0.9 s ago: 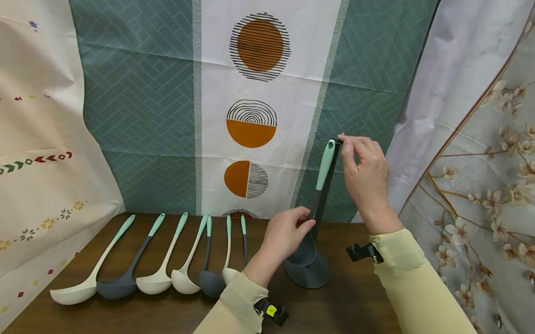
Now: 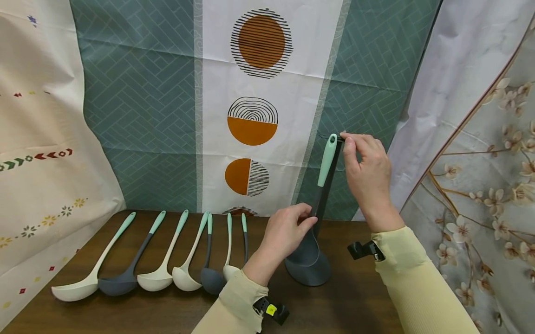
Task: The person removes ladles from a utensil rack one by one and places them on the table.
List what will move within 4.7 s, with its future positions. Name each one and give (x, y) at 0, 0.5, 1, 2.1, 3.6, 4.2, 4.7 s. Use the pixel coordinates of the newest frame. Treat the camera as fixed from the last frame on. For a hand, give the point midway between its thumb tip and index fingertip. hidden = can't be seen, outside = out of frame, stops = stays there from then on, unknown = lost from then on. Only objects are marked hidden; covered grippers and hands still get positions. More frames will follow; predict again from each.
dark gray ladle with mint handle: (317, 200) (316, 200) (313, 201) (285, 209) (276, 228) (272, 233) (269, 234)
left hand: (314, 217) (312, 217) (311, 220) (285, 228) (273, 243) (268, 247) (266, 248)

